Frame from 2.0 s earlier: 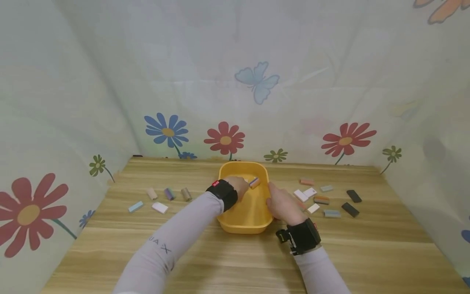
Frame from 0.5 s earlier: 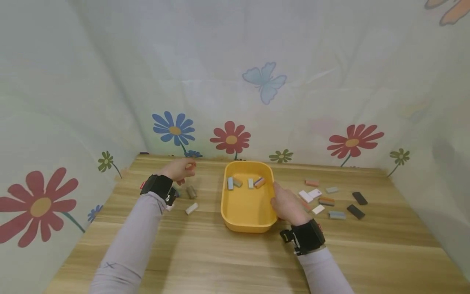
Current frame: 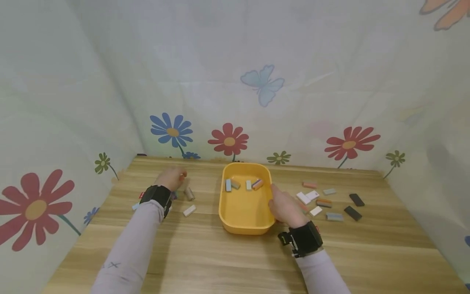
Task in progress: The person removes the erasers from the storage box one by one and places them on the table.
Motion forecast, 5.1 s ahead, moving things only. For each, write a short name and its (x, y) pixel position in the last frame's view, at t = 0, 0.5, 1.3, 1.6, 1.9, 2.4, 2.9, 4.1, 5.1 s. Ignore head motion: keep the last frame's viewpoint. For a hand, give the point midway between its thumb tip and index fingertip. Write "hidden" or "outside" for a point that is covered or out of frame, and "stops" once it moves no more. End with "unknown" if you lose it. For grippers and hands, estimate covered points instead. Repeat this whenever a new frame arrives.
orange eraser: (184, 174) hidden hidden (179, 184) stops
purple and orange striped eraser: (257, 184) (257, 184) (257, 184) (257, 184) hidden hidden hidden (219, 173) (168, 189)
left hand: (190, 176) (190, 178) (231, 167) (255, 177) unknown

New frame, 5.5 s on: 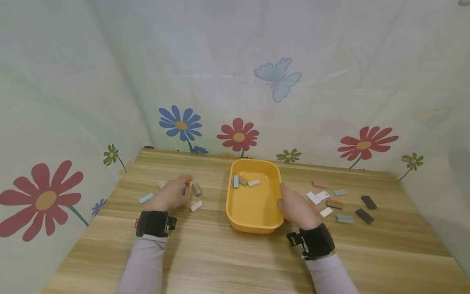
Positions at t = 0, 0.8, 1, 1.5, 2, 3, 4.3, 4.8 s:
purple and orange striped eraser: (187, 189) (189, 196) stops
pale green eraser: (253, 182) (253, 182) (253, 182) (253, 182) hidden hidden (215, 185) (170, 195)
left hand: (195, 184) (196, 185) (197, 180) (229, 173) (262, 180) (266, 183) (224, 186) (180, 196)

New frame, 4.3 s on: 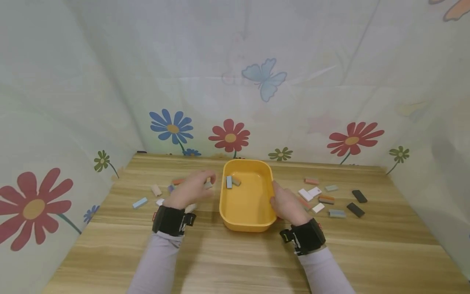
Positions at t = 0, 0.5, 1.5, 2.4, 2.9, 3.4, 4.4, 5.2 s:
pale green eraser: (208, 185) (162, 198) hidden (132, 217) stops
light blue eraser: (229, 181) (229, 181) (229, 181) (229, 181) hidden hidden hidden (184, 167)
left hand: (217, 187) (173, 199) (144, 207) (203, 181) (244, 178) (240, 181) (242, 178) (194, 170)

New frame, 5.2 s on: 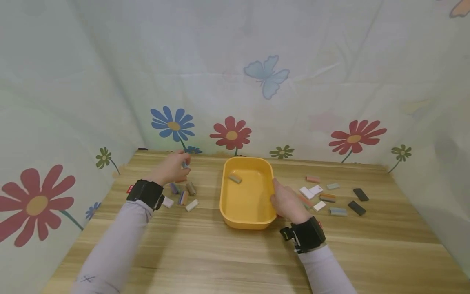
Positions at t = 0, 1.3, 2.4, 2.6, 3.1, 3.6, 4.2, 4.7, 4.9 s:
light blue eraser: (185, 164) (142, 183) (141, 188) stops
gray-brown eraser: (235, 178) (235, 178) (235, 178) (235, 178) (235, 178) hidden hidden (238, 164) (219, 165)
left hand: (195, 167) (154, 183) (209, 165) (224, 166) (248, 174) unknown

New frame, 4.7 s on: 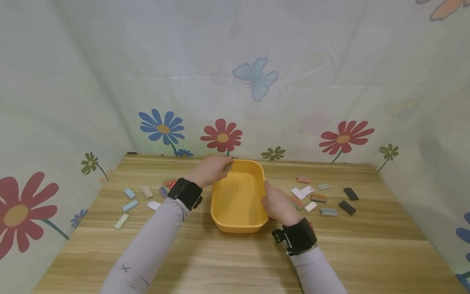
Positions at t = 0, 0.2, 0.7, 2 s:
gray-brown eraser: (228, 167) (209, 168) (167, 200) hidden
left hand: (235, 168) (219, 169) (179, 197) (173, 218)

